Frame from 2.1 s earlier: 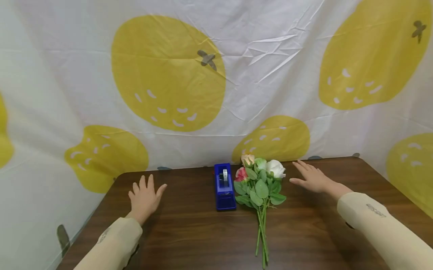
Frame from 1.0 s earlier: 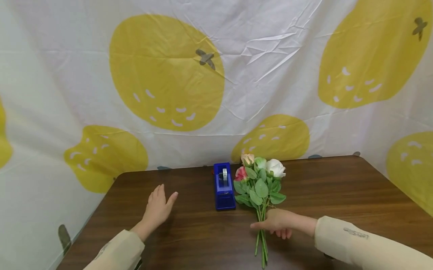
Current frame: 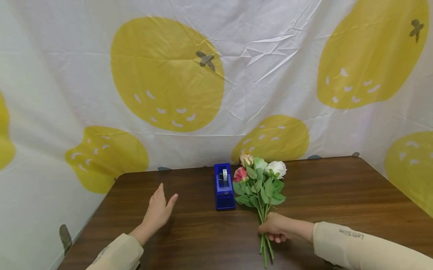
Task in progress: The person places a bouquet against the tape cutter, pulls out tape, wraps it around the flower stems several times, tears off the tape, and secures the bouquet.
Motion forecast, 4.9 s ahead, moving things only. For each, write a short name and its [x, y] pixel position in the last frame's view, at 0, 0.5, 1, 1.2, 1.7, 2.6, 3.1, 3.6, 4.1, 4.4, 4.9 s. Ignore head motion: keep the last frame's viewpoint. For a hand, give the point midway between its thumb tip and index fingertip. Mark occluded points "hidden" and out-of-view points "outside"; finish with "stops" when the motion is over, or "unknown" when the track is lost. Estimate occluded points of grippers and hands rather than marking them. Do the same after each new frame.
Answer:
bouquet of artificial roses: [260, 192] [260, 192] [260, 190] [261, 188] [260, 181] [228, 163] [206, 165] [192, 174] [185, 185] [177, 194] [171, 204]
right hand: [257, 227] [260, 228] [257, 223] [258, 223] [256, 221] [248, 205] [238, 200] [232, 203] [231, 205] [230, 206] [227, 210]

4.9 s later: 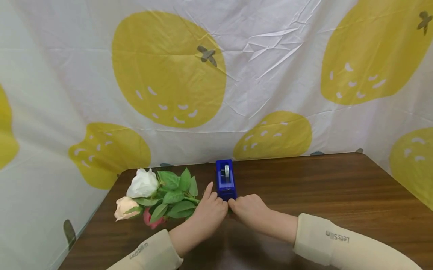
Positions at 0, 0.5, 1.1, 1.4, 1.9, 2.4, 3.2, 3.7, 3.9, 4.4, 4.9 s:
bouquet of artificial roses: [173, 200] [175, 211] [174, 223] [173, 224] [172, 225] [183, 232] stops
strip of clear tape: hidden hidden hidden hidden hidden hidden [227, 180] [227, 178] [228, 179] [228, 184] [230, 199]
left hand: [218, 204] [214, 210] [220, 221] [219, 220] [218, 215] [217, 183] stops
right hand: [229, 206] [234, 202] [244, 197] [243, 196] [241, 189] [230, 181] [227, 181] [224, 178] [226, 178] [226, 188] [231, 216]

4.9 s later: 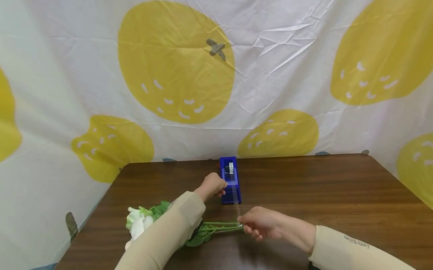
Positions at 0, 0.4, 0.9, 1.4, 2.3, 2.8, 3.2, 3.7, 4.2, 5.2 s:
bouquet of artificial roses: [188, 231] [188, 231] [176, 223] [177, 220] [179, 214] [180, 208] [179, 205] [179, 206] stops
left hand: [219, 183] [220, 186] [225, 228] [222, 227] [224, 223] [223, 218] stops
right hand: [237, 216] [238, 222] [239, 223] [236, 224] [235, 232] [233, 232] [234, 232] [230, 224] unknown

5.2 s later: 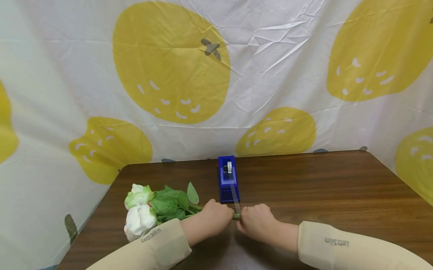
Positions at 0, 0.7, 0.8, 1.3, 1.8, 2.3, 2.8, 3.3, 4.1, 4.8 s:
bouquet of artificial roses: [175, 208] [174, 209] [174, 210] [175, 208] [175, 208] [177, 198] [177, 195] [178, 193] stops
left hand: [221, 213] [221, 214] [220, 214] [219, 215] [219, 214] [219, 211] [219, 209] [221, 203] [219, 204] [216, 198]

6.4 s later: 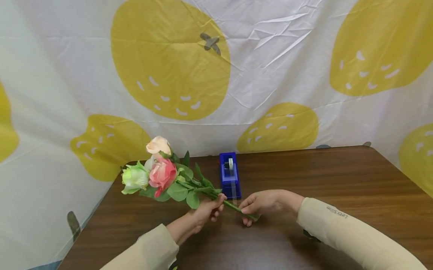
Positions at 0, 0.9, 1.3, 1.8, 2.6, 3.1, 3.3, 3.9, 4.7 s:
bouquet of artificial roses: [180, 181] [180, 182] [182, 188] [184, 185] [184, 183] [185, 177] [188, 171] [188, 170] [186, 176]
right hand: [235, 209] [236, 209] [236, 206] [237, 202] [239, 203] [235, 199] stops

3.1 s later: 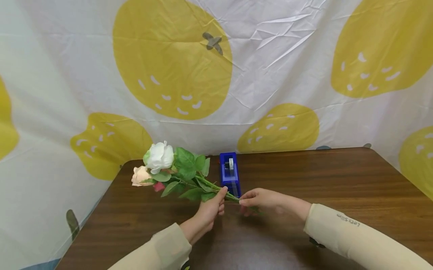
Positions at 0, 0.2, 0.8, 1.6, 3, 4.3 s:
bouquet of artificial roses: [185, 176] [189, 171] [188, 170] [186, 176] [182, 185] [182, 182]

